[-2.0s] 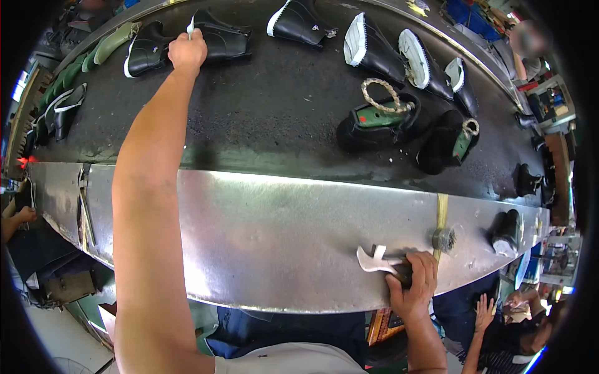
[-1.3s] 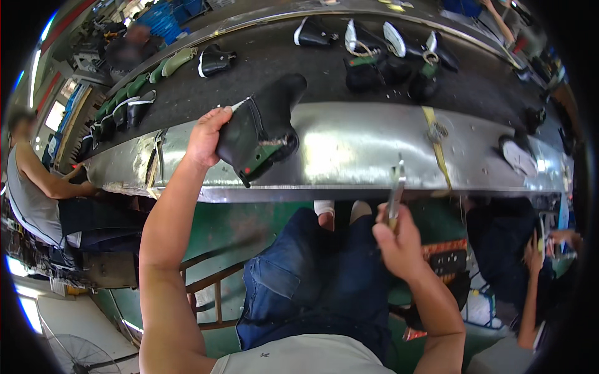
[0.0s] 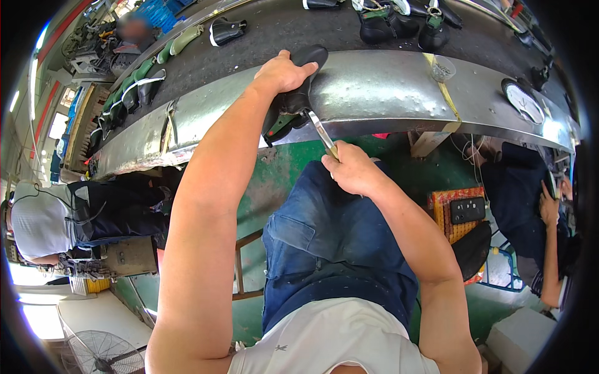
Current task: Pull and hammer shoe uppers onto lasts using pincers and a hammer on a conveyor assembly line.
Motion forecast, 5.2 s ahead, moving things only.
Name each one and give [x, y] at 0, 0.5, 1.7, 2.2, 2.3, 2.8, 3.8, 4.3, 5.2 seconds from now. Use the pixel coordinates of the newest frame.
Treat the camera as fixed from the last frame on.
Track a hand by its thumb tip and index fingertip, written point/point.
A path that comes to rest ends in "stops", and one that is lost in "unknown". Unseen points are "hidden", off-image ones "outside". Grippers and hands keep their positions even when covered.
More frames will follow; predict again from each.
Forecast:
metal lasting pincers: [324, 137] [386, 210] [354, 198] [381, 195] [379, 192] [384, 237] [374, 230] [381, 226] [380, 216]
black ankle boot on a green last: [295, 93] [299, 93] [331, 226] [356, 224] [352, 225] [354, 231] [352, 227] [352, 226] [358, 228]
left hand: [314, 66]/[282, 55] [313, 60]/[283, 52] [332, 224]/[299, 199] [347, 209]/[350, 187] [346, 210]/[350, 188] [357, 208]/[356, 185] [354, 199]/[352, 183] [350, 196]/[349, 182] [355, 201]/[356, 183]
right hand: [323, 159]/[333, 162] [384, 236]/[385, 231] [341, 229]/[350, 208] [369, 221]/[370, 206] [369, 220]/[374, 196] [379, 253]/[378, 248] [368, 246]/[366, 247] [377, 245]/[376, 244] [377, 232]/[382, 235]

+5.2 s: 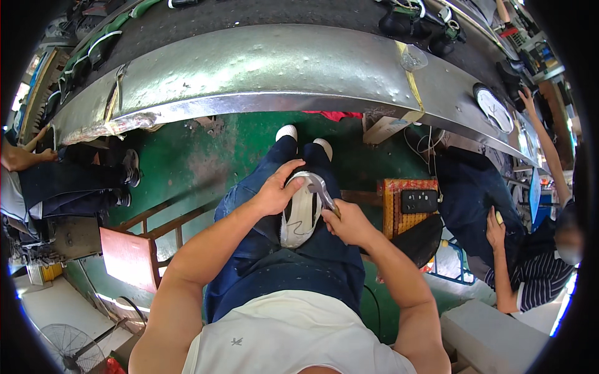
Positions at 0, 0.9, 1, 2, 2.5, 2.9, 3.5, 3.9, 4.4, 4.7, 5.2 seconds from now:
metal lasting pincers: [326, 199] [355, 220] [350, 196] [330, 245] [321, 231] [318, 225] [322, 223] [331, 214] [312, 193] [319, 201] [350, 220]
black ankle boot on a green last: [301, 209] [307, 212] [317, 212] [307, 217] [309, 218] [307, 218] [303, 211] [307, 210] [303, 211] [303, 211] [304, 204]
left hand: [299, 181]/[302, 163] [305, 226]/[303, 185] [302, 238]/[298, 198] [300, 246]/[279, 214] [305, 247]/[283, 214] [296, 229]/[288, 212] [282, 209]/[281, 201] [296, 217]/[288, 196] [299, 222]/[302, 199] [300, 235]/[292, 207] [290, 240]/[285, 198]
right hand: [322, 215]/[327, 219] [343, 240]/[340, 234] [338, 215]/[335, 211] [339, 266]/[337, 248] [353, 246]/[349, 234] [342, 240]/[344, 231] [338, 237]/[336, 214] [342, 227]/[346, 217] [321, 204]/[333, 207] [328, 215]/[337, 219] [349, 235]/[347, 241]

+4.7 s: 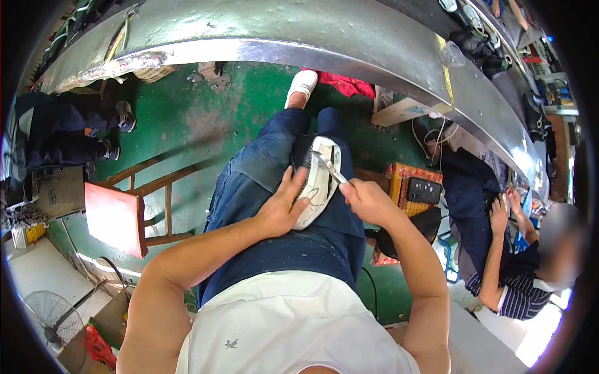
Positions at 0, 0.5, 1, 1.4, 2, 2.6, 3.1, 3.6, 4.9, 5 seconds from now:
metal lasting pincers: [333, 171] [362, 196] [364, 206] [351, 209] [348, 204] [340, 183] [329, 186] [360, 176] [359, 199] [361, 198]
black ankle boot on a green last: [315, 180] [320, 172] [309, 180] [326, 182] [332, 186] [318, 176] [319, 174] [325, 177] [320, 175] [323, 171]
left hand: [309, 204]/[303, 173] [300, 208]/[299, 162] [343, 138]/[327, 141] [312, 159]/[322, 162] [318, 193]/[313, 166] [314, 178]/[302, 153] [311, 180]/[304, 147] [318, 182]/[329, 159] [322, 168]/[315, 152] [321, 163]/[318, 150]
right hand: [342, 187]/[348, 193] [359, 211]/[354, 218] [358, 231]/[356, 228] [356, 235]/[355, 225] [365, 230]/[373, 221] [351, 196]/[353, 188] [324, 201]/[324, 211] [361, 191]/[354, 198] [361, 208]/[347, 212] [363, 207]/[348, 211]

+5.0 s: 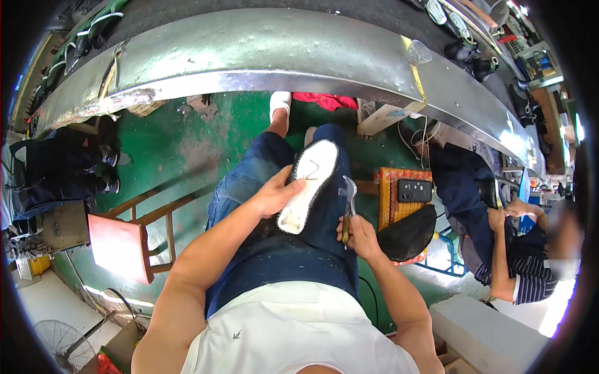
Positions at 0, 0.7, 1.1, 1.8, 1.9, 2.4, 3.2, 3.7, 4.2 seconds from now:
metal lasting pincers: [349, 208] [345, 202] [358, 153] outside outside outside [386, 125] [349, 202] [311, 217]
black ankle boot on a green last: [307, 186] [294, 64] [266, 20] outside outside outside outside stops
black ankle boot on a green last: hidden outside outside outside outside outside [346, 75] [303, 205] [258, 201]
left hand: [304, 179]/[301, 168] [257, 63]/[308, 67] [264, 40]/[247, 28] outside outside [240, 8]/[214, 6] [313, 155]/[309, 76] [325, 209]/[317, 170] [260, 188]/[251, 148]
right hand: [352, 216]/[339, 221] [347, 209]/[339, 216] [354, 174]/[358, 165] outside/[310, 5] outside outside [370, 149]/[365, 142] [345, 216]/[338, 216] [316, 244]/[312, 232]

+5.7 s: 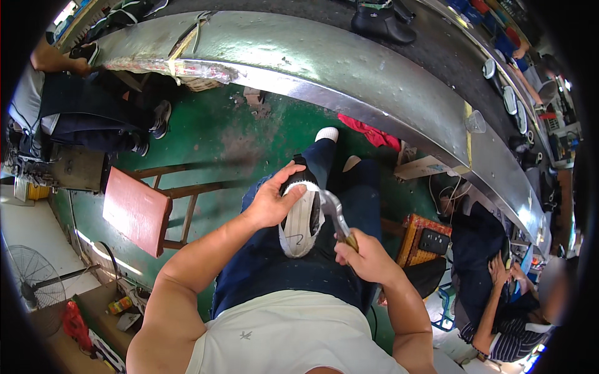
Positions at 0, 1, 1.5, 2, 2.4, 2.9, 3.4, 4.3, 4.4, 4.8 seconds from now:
metal lasting pincers: [338, 220] [339, 227] [382, 230] [358, 239] [342, 236] [355, 223] [368, 206] [359, 229] [379, 234] [389, 243]
black ankle boot on a green last: [300, 211] [314, 217] [344, 223] [347, 226] [338, 218] [340, 219] [342, 218] [346, 218] [354, 211] [353, 223]
left hand: [303, 192]/[304, 169] [293, 226]/[293, 199] [331, 237]/[326, 202] [331, 242]/[324, 207] [316, 200]/[322, 203] [325, 207]/[323, 197] [335, 223]/[342, 200] [323, 246]/[319, 207] [320, 235]/[329, 195] [371, 191]/[365, 174]
right hand: [338, 246]/[338, 244] [320, 241]/[326, 229] [370, 248]/[371, 237] [370, 257]/[374, 247] [345, 254]/[351, 243] [364, 245]/[369, 230] [368, 232]/[371, 233] [364, 246]/[359, 253] [382, 247]/[368, 251] [379, 261]/[376, 257]

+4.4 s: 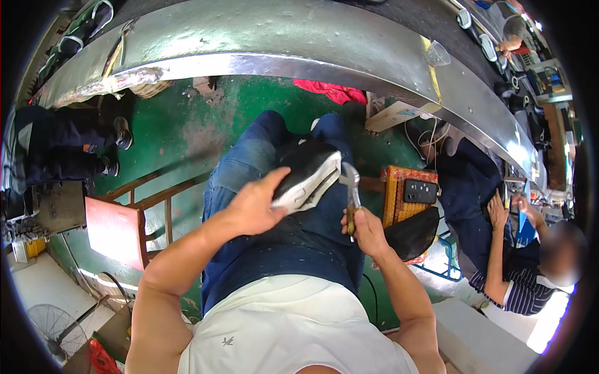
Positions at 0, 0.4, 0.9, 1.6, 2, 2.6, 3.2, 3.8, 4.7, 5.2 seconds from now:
metal lasting pincers: [353, 196] [366, 204] [352, 216] [351, 200] [346, 205] [357, 198] [350, 196] [344, 170] [338, 200] [350, 210]
black ankle boot on a green last: [307, 178] [307, 192] [325, 193] [323, 195] [321, 186] [329, 189] [320, 186] stops
left hand: [283, 210]/[284, 166] [327, 152]/[319, 134] [306, 179]/[311, 173] [310, 194]/[307, 173] [316, 202]/[309, 167] [330, 201]/[320, 160] [318, 189]/[327, 164] [322, 193]/[334, 171] [313, 216]/[302, 174] [322, 203]/[307, 167]
right hand: [358, 209]/[346, 216] [358, 225]/[355, 221] [361, 239]/[361, 214] [370, 220]/[374, 211] [358, 213]/[356, 202] [364, 212]/[365, 188] [352, 209]/[343, 217] [356, 178]/[359, 194] [344, 215]/[352, 215] [353, 227]/[349, 235]

